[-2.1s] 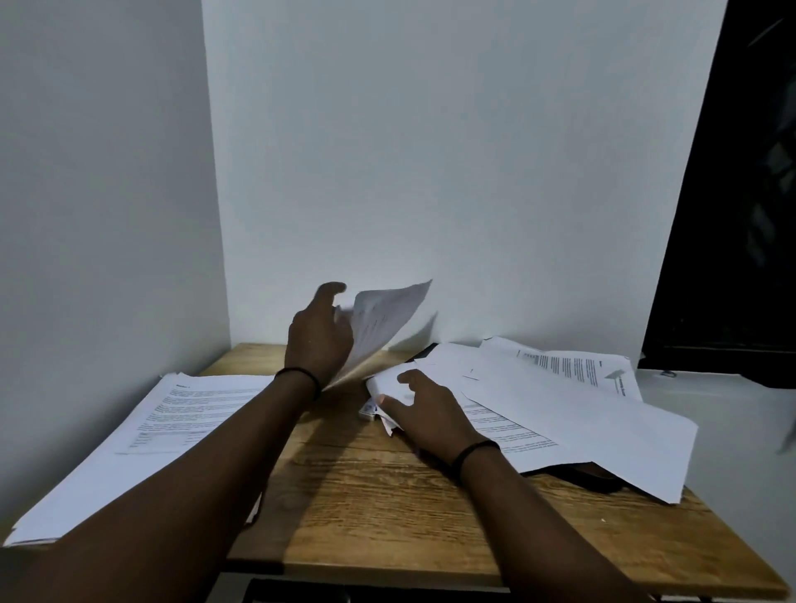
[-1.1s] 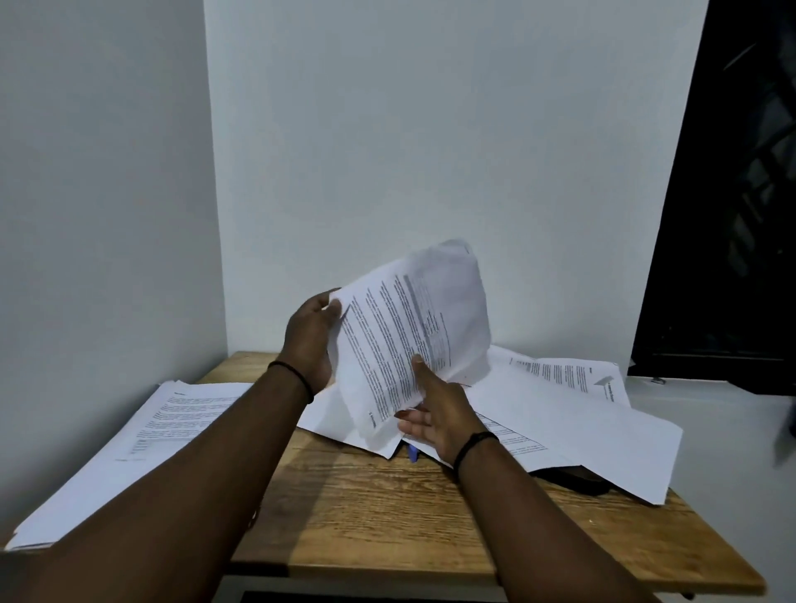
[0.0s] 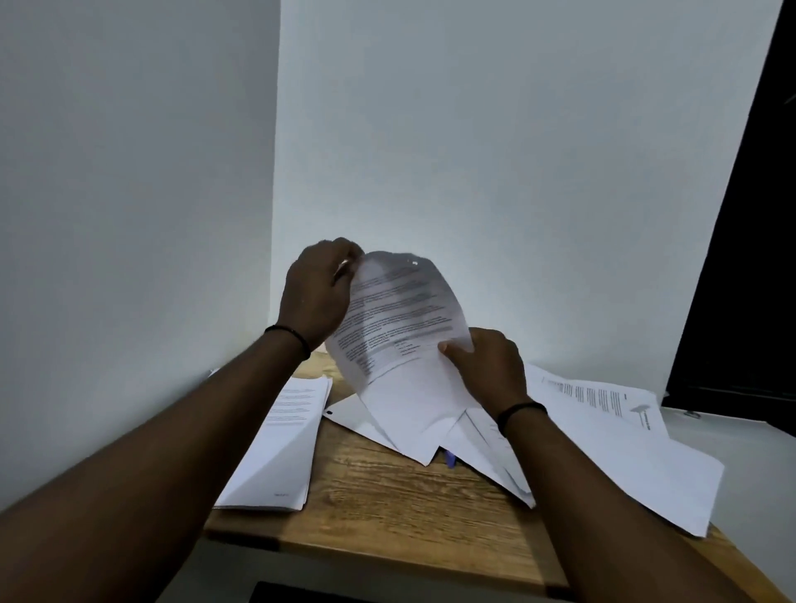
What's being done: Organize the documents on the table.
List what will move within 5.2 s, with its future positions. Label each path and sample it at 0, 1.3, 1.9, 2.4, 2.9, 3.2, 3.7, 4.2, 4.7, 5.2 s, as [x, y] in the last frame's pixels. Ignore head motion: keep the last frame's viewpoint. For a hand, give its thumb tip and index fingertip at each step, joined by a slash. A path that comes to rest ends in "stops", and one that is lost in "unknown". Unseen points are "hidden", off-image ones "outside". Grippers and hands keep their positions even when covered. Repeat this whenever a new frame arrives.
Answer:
stack of printed papers: [276, 441] [243, 423] [265, 348] [262, 422] [252, 422] stops
printed paper sheet: [398, 348] [228, 409] [230, 343] [245, 410] [254, 415] [254, 415] [254, 415] [254, 415] hidden hidden
printed paper sheet: [367, 420] [367, 420] [367, 420] [367, 420] [367, 420] [432, 400] [426, 347] [344, 326] [246, 408] [273, 413]
left hand: [352, 264]/[360, 256] [202, 382]/[198, 391] [215, 352]/[215, 360] [206, 392]/[194, 386] [398, 448]/[401, 401] [388, 427]/[402, 399] [384, 313]/[397, 301] [305, 313]/[271, 316] [198, 391]/[184, 393] [259, 381]/[254, 381]
right hand: [440, 340]/[450, 344] [298, 384]/[325, 400] [293, 377]/[299, 371] [311, 404]/[316, 413] [433, 401]/[424, 408] [459, 402]/[449, 407] [444, 383]/[445, 376] [384, 328]/[386, 317] [300, 401]/[314, 396] [340, 398]/[352, 395]

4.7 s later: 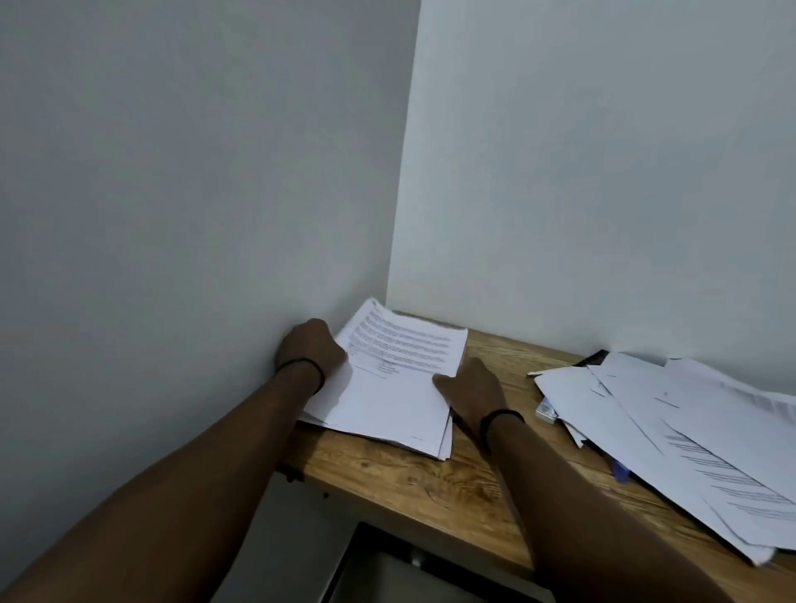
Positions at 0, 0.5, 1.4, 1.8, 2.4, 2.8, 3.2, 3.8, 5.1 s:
printed paper sheet: [388, 377] [412, 380] stops
printed paper sheet: [734, 435] [734, 435] outside [764, 457] [755, 449] [735, 440] [734, 444] [664, 301] [572, 387]
left hand: [340, 352]/[328, 352] [398, 349]/[392, 348] [642, 403]/[617, 370] [628, 400]/[609, 363] [610, 393]/[603, 360] [611, 386]/[604, 353] [605, 369]/[603, 326] [639, 332]/[578, 307] [540, 375]/[541, 377]
right hand: [437, 375]/[448, 371] [483, 378]/[493, 376] [684, 418]/[695, 414] [645, 407]/[675, 399] [642, 406]/[669, 397] [651, 416]/[654, 410] [637, 411]/[657, 401] [758, 341]/[748, 340] [681, 411]/[700, 411]

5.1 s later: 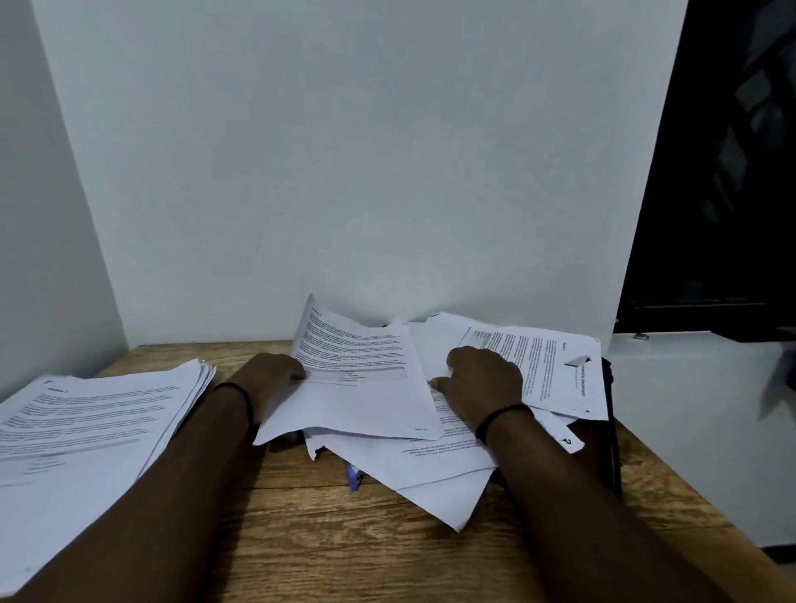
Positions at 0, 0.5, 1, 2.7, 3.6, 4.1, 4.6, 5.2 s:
printed paper sheet: [354, 377] [351, 365] [351, 397] [341, 410] hidden hidden hidden hidden
printed sheet with dark corner mark: [522, 361] [532, 363] [400, 337] [329, 357] hidden hidden hidden hidden
printed paper sheet: [429, 450] [429, 450] [429, 450] [429, 450] [334, 366] [344, 377] [333, 391] [287, 339]
printed paper sheet: hidden hidden hidden [530, 398] [530, 398] [522, 365] [380, 356] [349, 371]
left hand: [298, 380]/[298, 382] [307, 368]/[306, 364] [315, 369]/[314, 380] [291, 356]/[279, 351] [285, 369]/[274, 364] [291, 375]/[296, 369] [303, 371]/[299, 372] [271, 318]/[285, 357]
right hand: [434, 374]/[453, 367] [484, 339]/[484, 321] [425, 327]/[400, 312] [427, 362]/[445, 366] [431, 383]/[447, 377] [471, 367]/[463, 370] [409, 369]/[382, 354] [422, 361]/[398, 357]

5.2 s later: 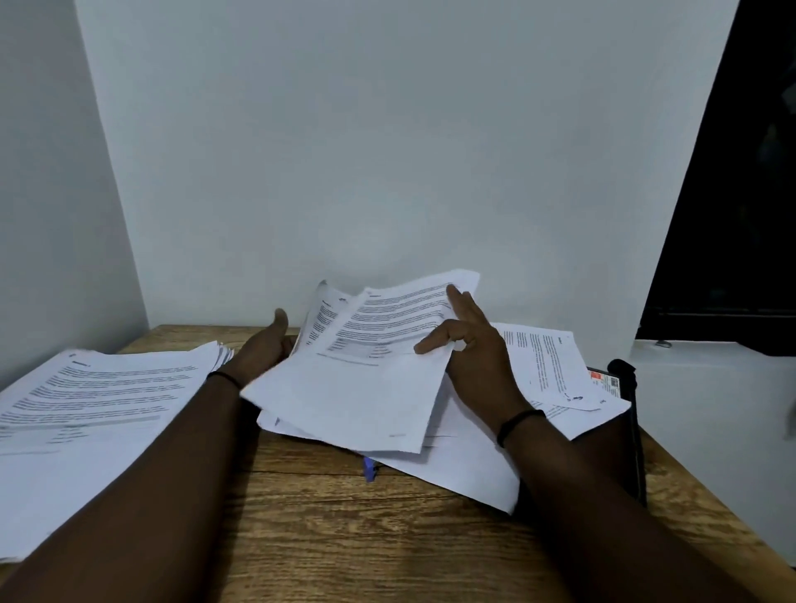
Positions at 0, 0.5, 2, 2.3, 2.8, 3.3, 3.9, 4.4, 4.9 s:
stack of printed papers: [93, 429] [93, 429] [93, 429] [93, 429] [125, 460] [107, 396] [89, 334] [111, 435] [107, 427]
printed paper sheet: [373, 361] [373, 375] [124, 409] [29, 415] [55, 453] [28, 394] [13, 338] [89, 435] [106, 424]
left hand: [290, 304]/[303, 344] [326, 333]/[337, 332] [124, 359]/[127, 364] outside [32, 401]/[14, 402] outside/[21, 343] outside/[13, 345] [20, 427]/[7, 435] [92, 383]/[67, 368]
right hand: [440, 355]/[417, 350] [446, 304]/[454, 325] [267, 397]/[262, 361] [155, 404]/[169, 378] [164, 403]/[172, 417] [106, 347]/[177, 357] [110, 389]/[141, 362] [194, 396]/[216, 406] [235, 395]/[237, 411]

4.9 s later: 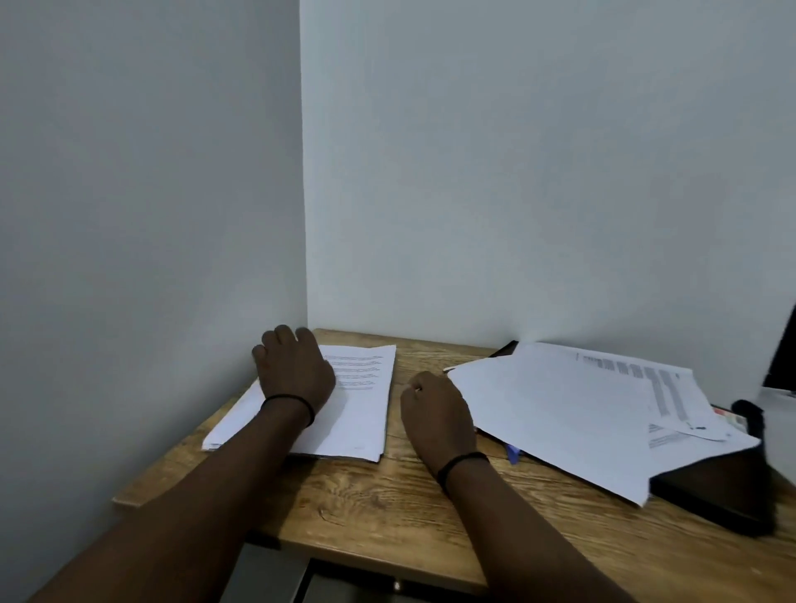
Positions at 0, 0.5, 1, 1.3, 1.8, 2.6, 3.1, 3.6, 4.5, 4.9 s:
printed paper sheet: [560, 416] [549, 405] [551, 388] [550, 378] [546, 379] [546, 375] [546, 370] [541, 304] [486, 366] [495, 384]
left hand: [315, 364]/[300, 352] [552, 408]/[527, 380] [552, 397]/[523, 370] [539, 396]/[502, 359] [535, 397]/[495, 361] [513, 349]/[492, 333] [483, 322]/[488, 330] [515, 327]/[498, 342] [464, 367]/[467, 365] [463, 373]/[470, 373]
right hand: [413, 384]/[412, 397] [567, 411]/[568, 414] [556, 392]/[564, 390] [551, 393]/[559, 388] [538, 397]/[547, 382] [530, 386]/[538, 370] [562, 382]/[547, 374] [619, 341]/[614, 324] [602, 356]/[599, 391] [581, 402]/[600, 395]

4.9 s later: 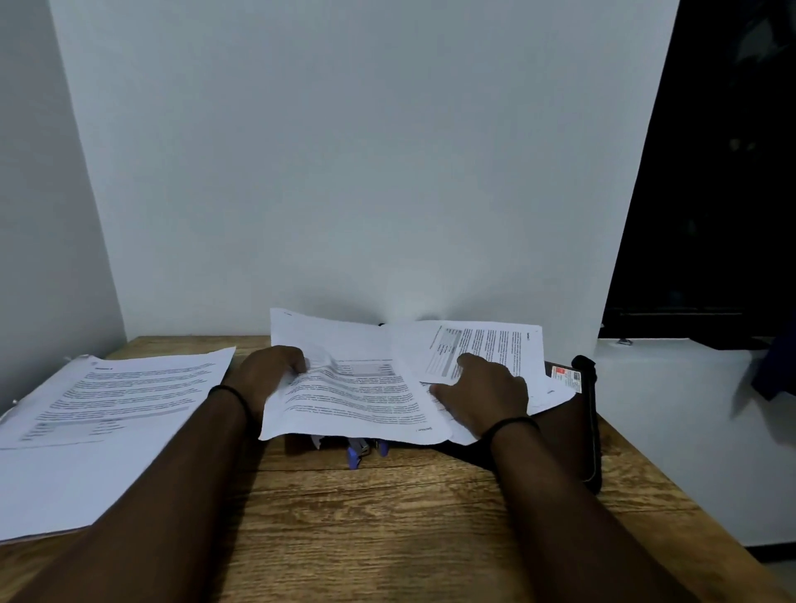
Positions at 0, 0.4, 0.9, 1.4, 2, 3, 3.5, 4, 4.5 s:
printed paper sheet: [348, 377] [354, 378] [365, 384] [345, 391] [343, 379] [308, 382] [314, 384] [321, 386] hidden
printed paper sheet: [473, 351] [477, 351] [440, 300] [367, 333] [392, 340] [379, 348] [371, 366] [402, 352] [373, 372]
left hand: [300, 372]/[308, 370] [300, 369]/[305, 371] [314, 378]/[327, 377] [324, 351]/[343, 362] [321, 333]/[340, 341] [317, 343]/[332, 344] [332, 353]/[347, 351] [310, 329]/[336, 345] [336, 355]/[346, 350]
right hand: [435, 383]/[456, 371] [453, 371]/[448, 373] [467, 327]/[470, 331] [397, 352]/[382, 340] [384, 367]/[357, 324] [422, 357]/[448, 344] [456, 364]/[435, 349] [489, 358]/[467, 339] [461, 362]/[439, 351]

